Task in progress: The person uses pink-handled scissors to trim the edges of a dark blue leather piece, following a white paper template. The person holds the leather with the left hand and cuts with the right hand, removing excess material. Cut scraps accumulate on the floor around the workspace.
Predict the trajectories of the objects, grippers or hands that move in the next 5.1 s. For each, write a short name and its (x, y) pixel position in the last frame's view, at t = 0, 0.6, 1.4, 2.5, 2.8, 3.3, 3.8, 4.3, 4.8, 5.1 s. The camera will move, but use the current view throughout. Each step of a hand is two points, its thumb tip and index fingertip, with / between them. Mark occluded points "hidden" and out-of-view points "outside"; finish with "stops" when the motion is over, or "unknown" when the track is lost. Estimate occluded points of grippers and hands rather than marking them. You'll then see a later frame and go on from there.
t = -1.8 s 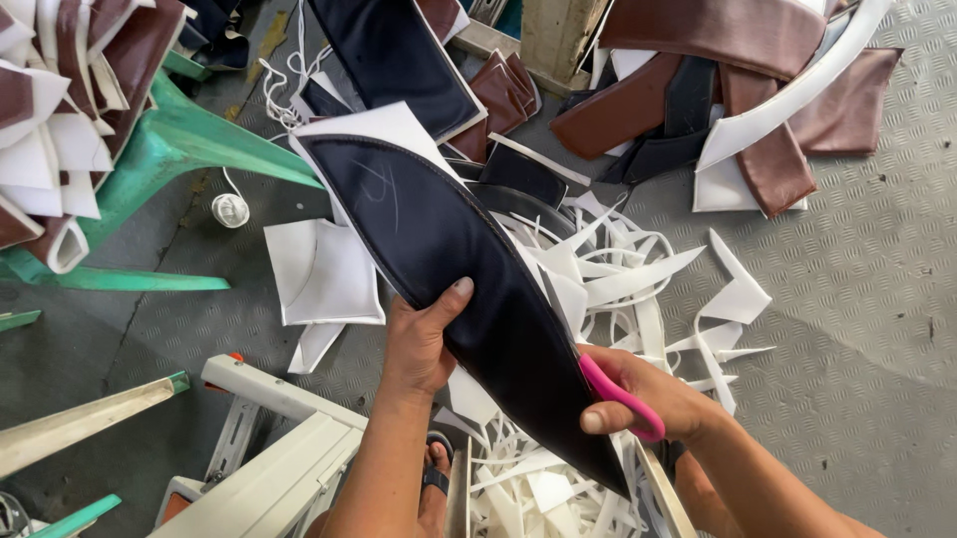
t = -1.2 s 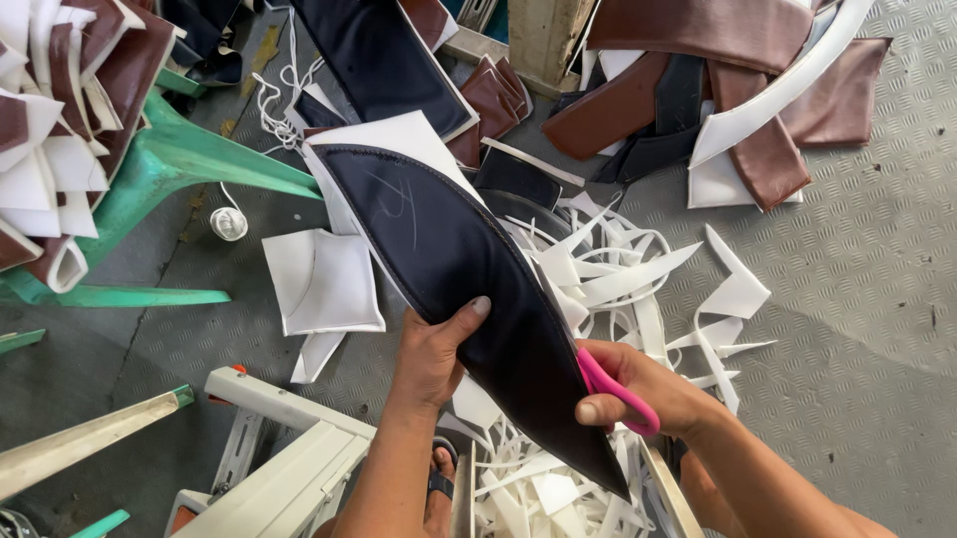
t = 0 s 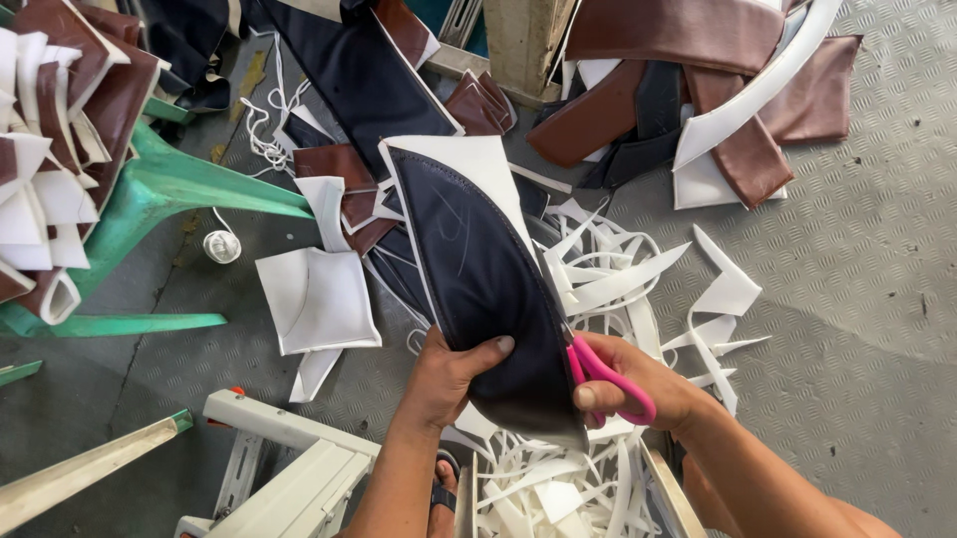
pink-handled scissors: (580, 353) (577, 343) (588, 334) (602, 327) (605, 326) (611, 323) (616, 319) (620, 313) (659, 274) (657, 284)
dark blue foam-backed leather piece: (486, 291) (487, 292) (514, 306) (526, 345) (526, 354) (522, 372) (526, 385) (526, 384) (542, 394) (561, 356)
left hand: (506, 343)/(505, 304) (505, 358)/(504, 316) (509, 385)/(510, 346) (499, 415)/(506, 378) (494, 423)/(492, 383) (492, 429)/(495, 398) (492, 437)/(484, 408) (488, 437)/(491, 410) (495, 453)/(506, 436) (507, 373)/(499, 327)
right hand: (577, 395)/(566, 379) (579, 388)/(576, 381) (587, 379)/(581, 369) (595, 373)/(580, 354) (613, 376)/(589, 354) (616, 373)/(594, 350) (609, 370)/(610, 348) (602, 357)/(609, 344) (622, 316)/(620, 281) (618, 308)/(618, 274)

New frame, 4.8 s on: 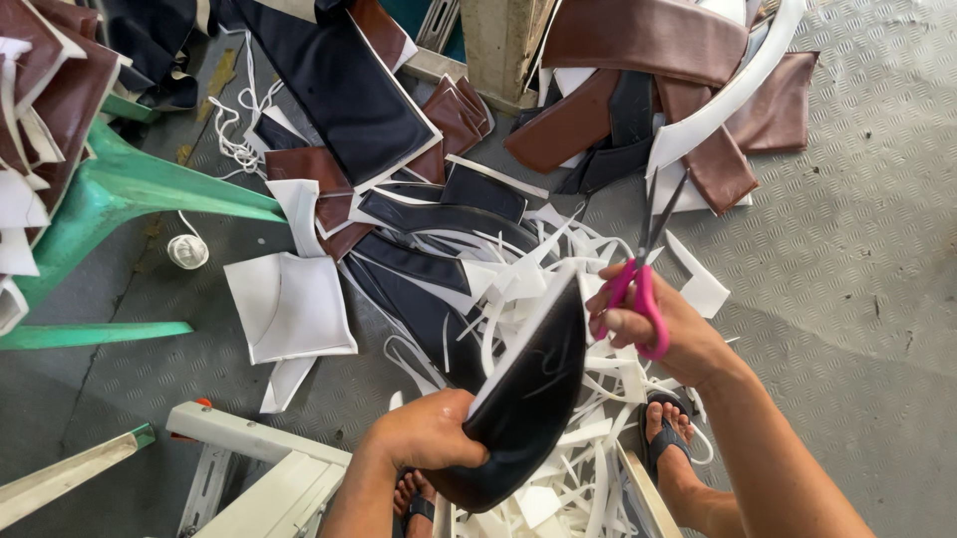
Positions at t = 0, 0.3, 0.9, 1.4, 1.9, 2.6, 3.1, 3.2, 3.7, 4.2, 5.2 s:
pink-handled scissors: (639, 275) (637, 285) (546, 340) (531, 391) (532, 388) (532, 386) (541, 378) (542, 380) (546, 379) (544, 376) (557, 358)
dark blue foam-backed leather piece: (523, 396) (543, 357) (428, 298) (349, 264) (356, 267) (360, 269) (401, 282) (401, 282) (410, 284) (412, 283) (456, 296)
left hand: (477, 456)/(488, 439) (489, 375)/(480, 329) (396, 293)/(393, 263) (376, 295)/(357, 260) (382, 296)/(368, 260) (385, 296)/(376, 262) (420, 306)/(410, 272) (421, 306)/(411, 272) (434, 312)/(430, 279) (440, 316)/(437, 285) (495, 345)/(493, 315)
right hand: (603, 317)/(600, 282) (599, 309)/(598, 275) (522, 380)/(519, 357) (547, 454)/(514, 415) (543, 437)/(521, 416) (531, 434)/(526, 419) (538, 427)/(531, 406) (541, 427)/(531, 407) (543, 423)/(527, 401) (533, 417)/(527, 398) (547, 393)/(524, 373)

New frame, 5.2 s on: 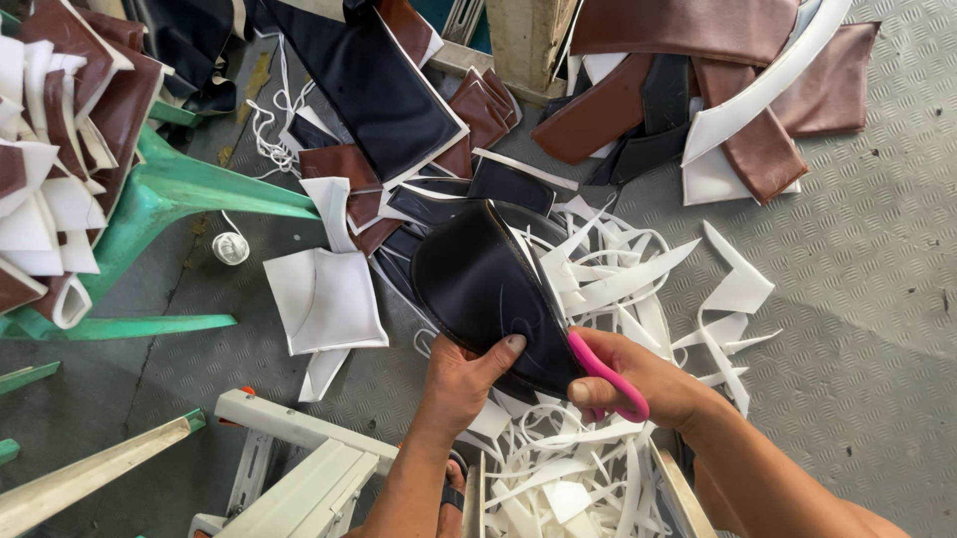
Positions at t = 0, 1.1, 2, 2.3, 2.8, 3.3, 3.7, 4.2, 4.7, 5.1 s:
pink-handled scissors: (583, 353) (588, 372) (589, 383) (587, 378) (588, 370) (589, 367) (579, 379) (580, 371) (581, 369) (578, 358)
dark blue foam-backed leather piece: (481, 291) (457, 304) (465, 318) (456, 307) (479, 307) (486, 307) (466, 316) (482, 316) (496, 323) (497, 315)
left hand: (520, 339)/(519, 310) (444, 313)/(439, 284) (418, 299)/(420, 269) (446, 308)/(446, 283) (465, 312)/(465, 290) (466, 319)/(467, 294) (458, 308)/(455, 282) (483, 323)/(486, 298) (483, 317)/(443, 260) (496, 329)/(480, 279)
right hand: (572, 388)/(550, 368) (572, 421)/(550, 392) (580, 438)/(564, 408) (581, 425)/(539, 382) (590, 420)/(543, 380) (571, 420)/(554, 389) (574, 430)/(527, 374) (576, 422)/(540, 376) (561, 415)/(538, 382) (583, 415)/(538, 374)

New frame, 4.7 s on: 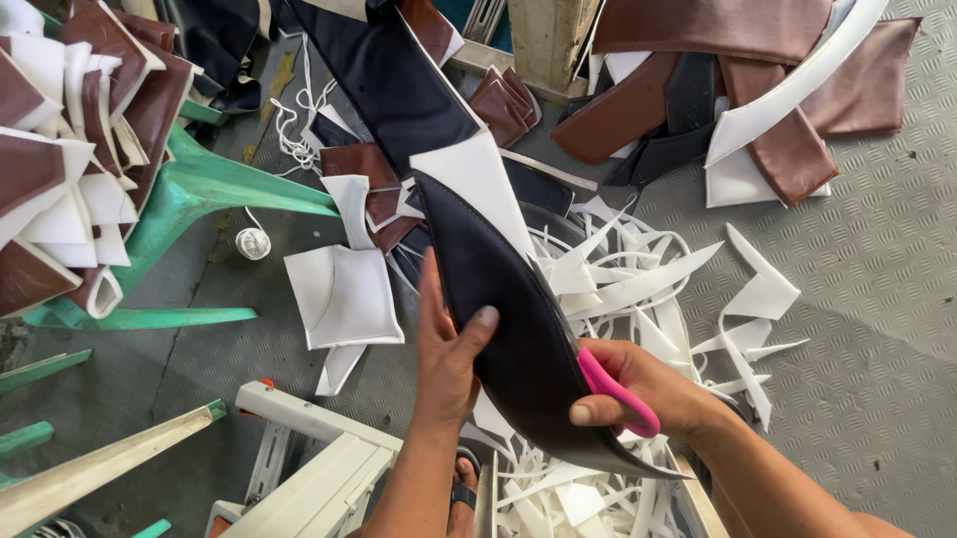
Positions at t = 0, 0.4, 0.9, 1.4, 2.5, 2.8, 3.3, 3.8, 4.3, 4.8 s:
pink-handled scissors: (594, 369) (590, 358) (586, 362) (586, 358) (592, 347) (595, 343) (618, 338) (909, 349) (901, 432) (731, 327)
dark blue foam-backed leather piece: (508, 321) (512, 313) (495, 295) (514, 311) (514, 360) (516, 378) (516, 384) (785, 191) (607, 162) (607, 162)
dark blue foam-backed leather piece: hidden (424, 290) (424, 290) (424, 290) (424, 290) (424, 290) (424, 290) (424, 290) (424, 290) (448, 319)
left hand: (496, 315)/(457, 258) (509, 327)/(493, 277) (495, 340)/(489, 291) (509, 358)/(513, 311) (504, 401)/(530, 354) (497, 414)/(531, 368) (485, 401)/(520, 361) (685, 153)/(675, 127) (485, 346)/(475, 358) (497, 367)/(496, 357)
right hand: (572, 414)/(549, 382) (594, 415)/(550, 374) (585, 415)/(579, 393) (585, 406)/(573, 388) (591, 397)/(576, 372) (590, 398)/(577, 367) (601, 372)/(613, 365) (873, 317)/(896, 305) (858, 372)/(884, 355) (682, 361)/(695, 326)

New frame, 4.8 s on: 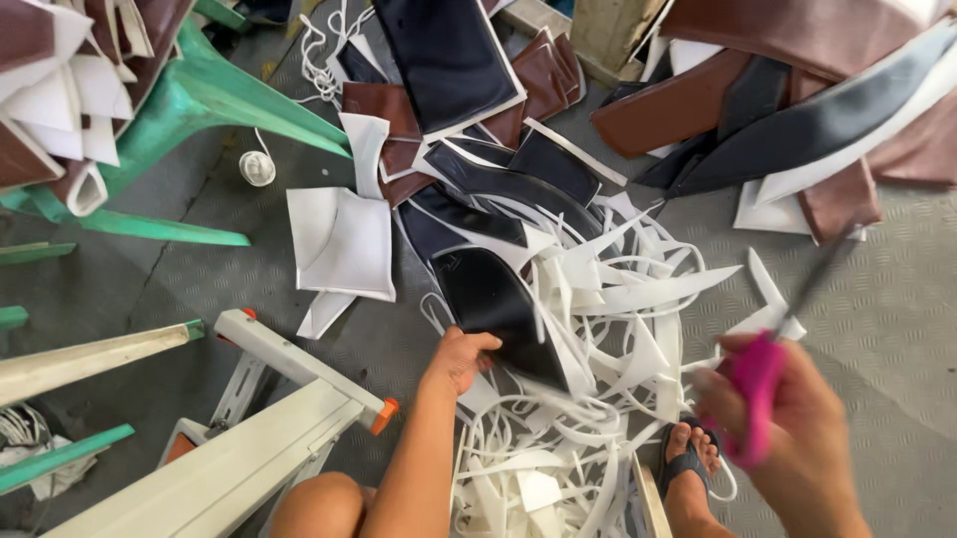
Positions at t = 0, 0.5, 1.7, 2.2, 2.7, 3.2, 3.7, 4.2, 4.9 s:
pink-handled scissors: (766, 359) (621, 368) (607, 403) (598, 398) (592, 404) (594, 407) (593, 402) (608, 400) (612, 399)
dark blue foam-backed leather piece: (498, 311) (418, 305) (369, 249) (383, 256) (380, 255) (385, 260) (418, 273) (449, 294) (467, 314)
left hand: (497, 342)/(497, 332) (437, 290)/(425, 250) (377, 245)/(363, 213) (404, 254)/(397, 217) (400, 253)/(394, 218) (405, 255)/(397, 217) (439, 271)/(435, 231) (466, 288)/(468, 253) (484, 297)/(491, 264)
right hand: (703, 382)/(724, 349) (602, 393)/(594, 381) (601, 476)/(594, 409) (589, 461)/(584, 412) (610, 467)/(583, 434) (601, 466)/(587, 443) (589, 463)/(579, 429) (600, 453)/(583, 420) (616, 455)/(578, 416)

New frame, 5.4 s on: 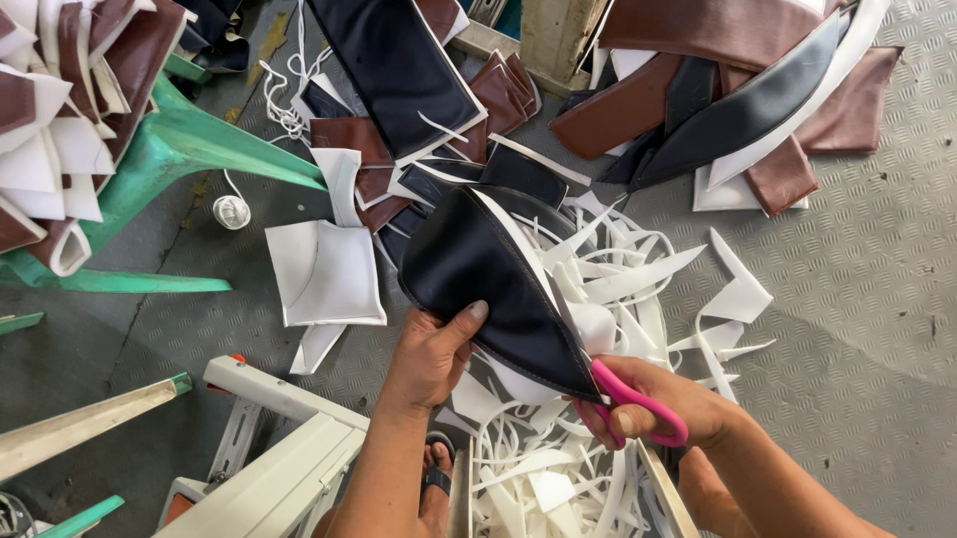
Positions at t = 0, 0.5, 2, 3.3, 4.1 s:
dark blue foam-backed leather piece: (489, 287) (491, 291) (529, 311) (474, 294) (498, 298)
left hand: (482, 307)/(484, 271) (482, 306)/(487, 274) (514, 334)/(521, 293) (473, 302)/(466, 269) (508, 323)/(502, 287)
right hand: (623, 426)/(586, 414) (629, 421)/(588, 413) (595, 420)/(562, 342) (603, 434)/(564, 358) (604, 421)/(561, 378)

